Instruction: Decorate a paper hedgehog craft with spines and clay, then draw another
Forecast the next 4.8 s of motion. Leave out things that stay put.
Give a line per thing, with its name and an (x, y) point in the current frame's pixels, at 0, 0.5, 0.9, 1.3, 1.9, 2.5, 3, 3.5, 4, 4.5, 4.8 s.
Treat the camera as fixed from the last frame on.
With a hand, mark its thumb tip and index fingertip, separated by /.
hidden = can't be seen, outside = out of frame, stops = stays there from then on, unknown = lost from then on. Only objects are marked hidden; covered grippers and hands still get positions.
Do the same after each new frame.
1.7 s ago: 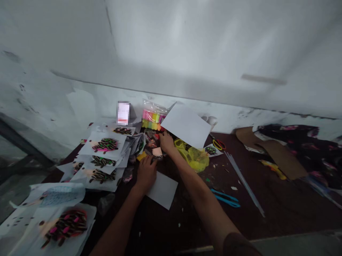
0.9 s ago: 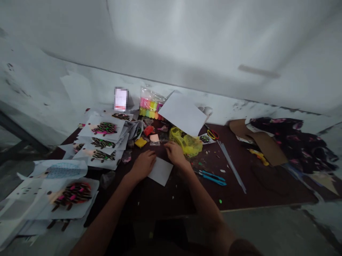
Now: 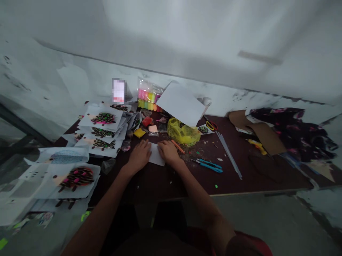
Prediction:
small white paper sheet: (155, 154) (153, 154) (154, 155) (155, 156) (154, 155) (153, 154) (153, 153) (152, 152) (150, 150) stops
blue craft knife tools: (209, 166) (209, 166) (209, 166) (209, 166) (209, 166) (209, 166) (209, 166) (209, 166) (209, 165) (180, 155) (176, 152)
left hand: (149, 151)/(151, 144) (153, 153)/(158, 148) (152, 146)/(158, 142) (156, 148)/(160, 144) (155, 149)/(158, 139) (155, 148)/(161, 143) (154, 148)/(162, 147) (158, 152)/(162, 145) (154, 150)/(159, 146) (155, 153)/(160, 146) (155, 149)/(159, 144)
right hand: (159, 148)/(157, 144) (164, 146)/(160, 145) (165, 150)/(159, 146) (164, 152)/(159, 148) (163, 147)/(158, 142) (168, 159)/(162, 154) (167, 155)/(162, 149) (173, 160)/(167, 155) (206, 166)/(201, 162) (179, 157)/(176, 150) (174, 151)/(171, 147)

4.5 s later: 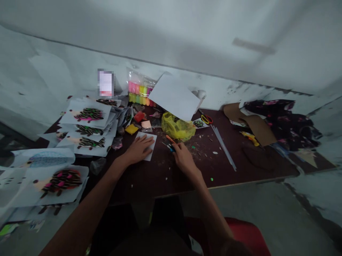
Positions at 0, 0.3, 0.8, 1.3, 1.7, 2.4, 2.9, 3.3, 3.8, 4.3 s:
blue craft knife tools: (175, 150) (171, 147) (169, 146) (169, 147) (169, 147) (169, 148) (168, 148) (168, 148) (170, 149) (192, 149)
left hand: (149, 149)/(154, 142) (149, 145)/(153, 140) (147, 147)/(155, 139) (148, 148)/(155, 146) (147, 148)/(155, 146) (147, 149)/(154, 144) (147, 149)/(154, 144) (146, 149)/(154, 141) (151, 147)/(155, 144) (151, 152)/(160, 148)
right hand: (174, 152)/(171, 146) (169, 147)/(166, 142) (167, 144)/(164, 139) (167, 147)/(163, 141) (167, 147)/(163, 142) (166, 148)/(162, 142) (166, 147)/(162, 141) (167, 148)/(162, 143) (171, 149)/(166, 143) (192, 149)/(187, 142)

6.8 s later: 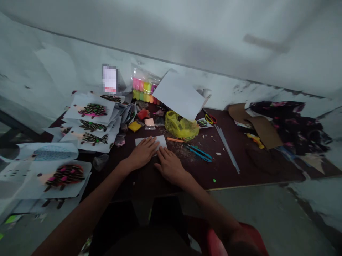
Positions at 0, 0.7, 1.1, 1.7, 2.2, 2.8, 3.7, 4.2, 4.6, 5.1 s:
blue craft knife tools: (200, 153) (200, 153) (200, 153) (200, 153) (200, 153) (198, 146) stops
orange pen: (175, 140) (175, 140) (175, 140) (175, 140) (175, 140) (175, 140) (177, 140) (165, 130) (154, 130) (156, 128)
left hand: (155, 150)/(159, 143) (150, 150)/(151, 139) (151, 152)/(150, 139) (145, 152)/(148, 142) (146, 155)/(147, 142) (153, 154)/(156, 144) (154, 154)/(156, 144) (150, 148)/(151, 150) (147, 149)/(146, 140) (146, 149)/(146, 140)
right hand: (154, 162)/(156, 151) (151, 159)/(155, 144) (150, 160)/(154, 146) (150, 161)/(149, 149) (172, 147)/(170, 147) (199, 146)/(196, 144) (177, 142)/(176, 141) (165, 131)/(168, 138) (153, 136)/(154, 136) (150, 136)/(151, 141)

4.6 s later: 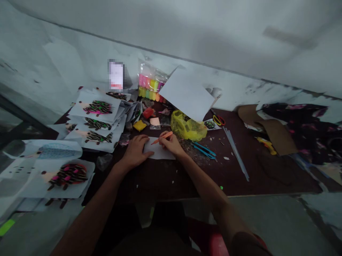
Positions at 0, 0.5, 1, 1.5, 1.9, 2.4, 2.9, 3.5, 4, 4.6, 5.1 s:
orange pen: (162, 138) (162, 137) (163, 135) (171, 133) (168, 134) (163, 133) (163, 133) (167, 134) (167, 136) stops
left hand: (152, 150)/(151, 140) (151, 150)/(151, 140) (151, 149)/(151, 139) (154, 147)/(154, 137) (152, 148)/(153, 137) (152, 151)/(153, 137) (150, 144)/(152, 137) (151, 157)/(154, 153) (149, 158)/(150, 161) (152, 164)/(155, 166) (147, 149)/(150, 137)
right hand: (158, 137)/(159, 137) (155, 137)/(156, 143) (155, 134)/(155, 138) (164, 129)/(162, 137) (160, 133)/(160, 138) (155, 134)/(155, 140) (156, 134)/(155, 141) (159, 132)/(158, 138) (158, 133)/(158, 139) (158, 132)/(159, 140) (156, 136)/(156, 143)

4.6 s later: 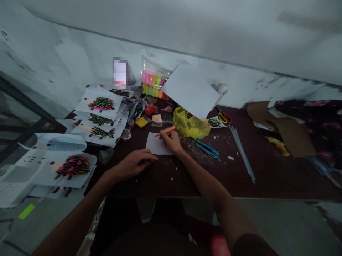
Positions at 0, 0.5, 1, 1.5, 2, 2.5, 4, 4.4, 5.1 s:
orange pen: (165, 132) (163, 133) (162, 136) (163, 136) (162, 137) stops
left hand: (151, 160)/(154, 163) (149, 145)/(152, 133) (145, 146)/(152, 135) (145, 146)/(151, 136) (144, 146)/(151, 135) (147, 145)/(151, 136) (145, 146)/(152, 139) stops
right hand: (159, 129)/(160, 137) (157, 132)/(157, 139) (154, 136)/(154, 141) (157, 136)/(156, 139) (157, 136)/(157, 141) stops

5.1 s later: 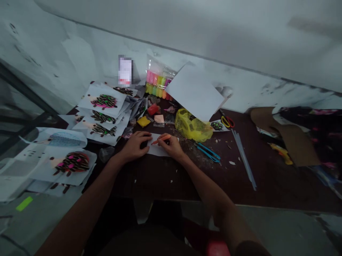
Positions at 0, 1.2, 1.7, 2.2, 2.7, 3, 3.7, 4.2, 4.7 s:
right hand: (157, 139)/(156, 143) (157, 139)/(156, 143) (157, 139)/(156, 142) (158, 139)/(156, 142) (159, 139)/(158, 143) (160, 139)/(159, 144) (163, 139)/(160, 143) stops

